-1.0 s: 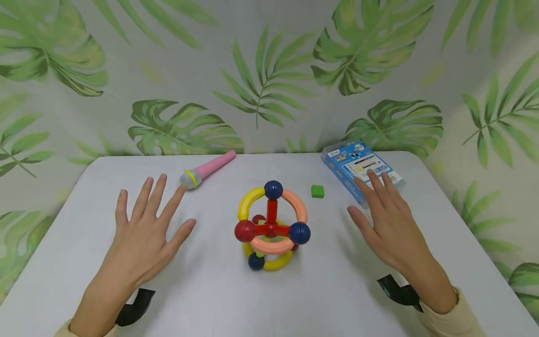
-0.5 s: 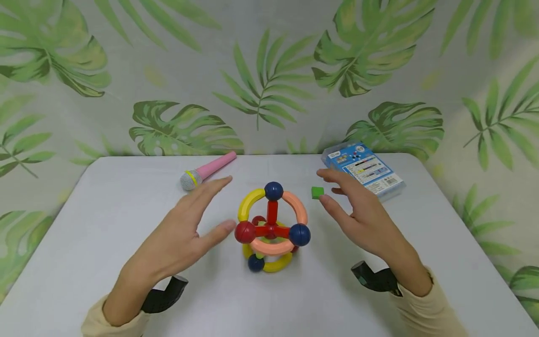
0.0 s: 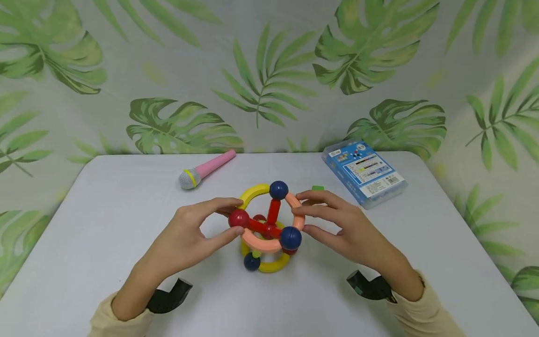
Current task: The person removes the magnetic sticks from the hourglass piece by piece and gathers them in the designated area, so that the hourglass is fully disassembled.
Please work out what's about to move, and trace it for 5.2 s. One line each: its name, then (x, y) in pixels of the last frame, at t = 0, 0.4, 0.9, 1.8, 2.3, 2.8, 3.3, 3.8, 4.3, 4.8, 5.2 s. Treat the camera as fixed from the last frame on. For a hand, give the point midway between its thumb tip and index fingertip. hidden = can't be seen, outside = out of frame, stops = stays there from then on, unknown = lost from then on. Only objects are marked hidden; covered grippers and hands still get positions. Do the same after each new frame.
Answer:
peach curved magnetic stick: (298, 208) (293, 214) (293, 212) (298, 211) (299, 211) (302, 215) (309, 217) (321, 225) (321, 227) (319, 233) (321, 234)
blue magnetic ball: (291, 238) (280, 243) stops
peach curved magnetic stick: (260, 243) (248, 241) stops
right hand: (303, 222) (292, 237) (292, 236) (301, 223) (301, 214) (303, 218) (311, 219) (322, 226) (321, 228) (319, 235) (316, 221)

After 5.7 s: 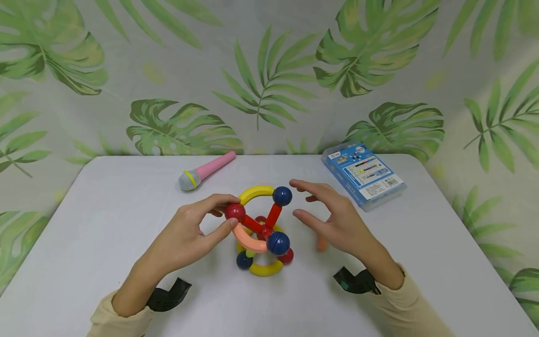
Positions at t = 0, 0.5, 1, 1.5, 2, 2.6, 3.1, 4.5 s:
blue magnetic ball: (282, 197) (291, 204) (293, 207) (302, 204) (319, 194) (318, 205) stops
red straight magnetic stick: (274, 216) (279, 224) (280, 224) (280, 224) (280, 224) (280, 224) (280, 224) (285, 227)
yellow curved magnetic stick: (255, 192) (264, 197) stops
blue magnetic ball: (278, 243) (276, 259) stops
right hand: (296, 200) (292, 207) (294, 210) (303, 208) (321, 196) (321, 204) (320, 203) (292, 224)

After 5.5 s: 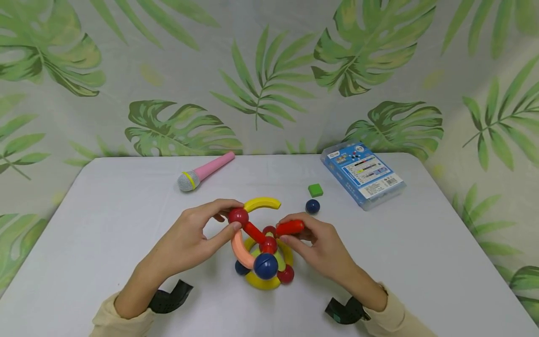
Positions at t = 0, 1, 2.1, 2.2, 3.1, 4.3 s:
red straight magnetic stick: (290, 227) (322, 259) (328, 276) stops
yellow curved magnetic stick: (262, 202) (262, 202) (262, 202) (262, 202) (273, 223) (288, 224)
right hand: (284, 232) (326, 256) (328, 251) (323, 247) (283, 235) (300, 234)

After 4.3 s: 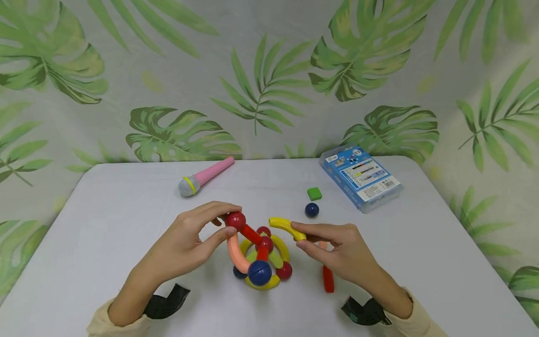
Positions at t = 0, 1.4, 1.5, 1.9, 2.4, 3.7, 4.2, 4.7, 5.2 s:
yellow curved magnetic stick: (287, 226) (330, 237) stops
blue magnetic ball: (259, 272) (259, 272) (259, 272) (259, 272) (256, 276) (287, 240) (298, 236) (322, 200) (330, 199)
right hand: (300, 236) (336, 247) (336, 246) (316, 243) (258, 280) (287, 242) (293, 238) (319, 204) (332, 200)

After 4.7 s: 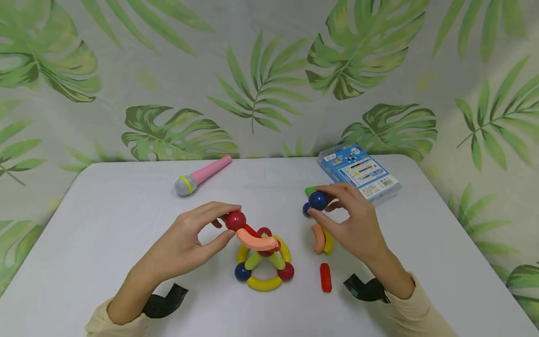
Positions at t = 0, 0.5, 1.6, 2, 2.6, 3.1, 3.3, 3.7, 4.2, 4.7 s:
blue magnetic ball: (318, 200) (327, 198) (345, 228) stops
peach curved magnetic stick: (256, 242) (256, 242) (256, 242) (258, 248) (259, 251) (286, 233) (305, 222) (333, 230) (341, 238) (338, 238)
right hand: (317, 203) (330, 199) (312, 211) (279, 252) (274, 256) (297, 235) (314, 220) (337, 217) (342, 224) (342, 223)

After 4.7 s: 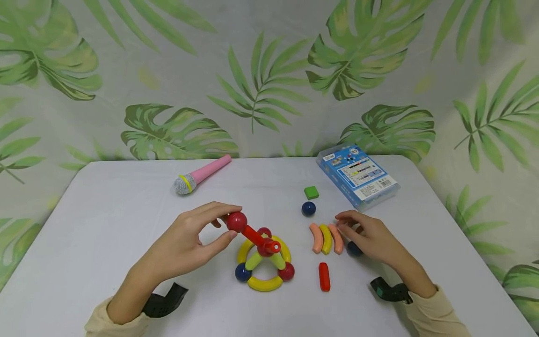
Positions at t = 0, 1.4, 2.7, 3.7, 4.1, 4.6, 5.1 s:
magnetic hourglass structure: (264, 256) (264, 257) (266, 257) (273, 268) stops
blue magnetic ball: (355, 248) (360, 261) (325, 201) stops
red magnetic ball: (237, 222) (237, 221) (238, 222) (263, 238) (294, 212) (341, 199) (339, 202)
left hand: (243, 223) (243, 223) (245, 223) (272, 248) stops
right hand: (341, 223) (358, 259) (293, 235) (262, 240) (295, 214) (342, 200) (340, 197)

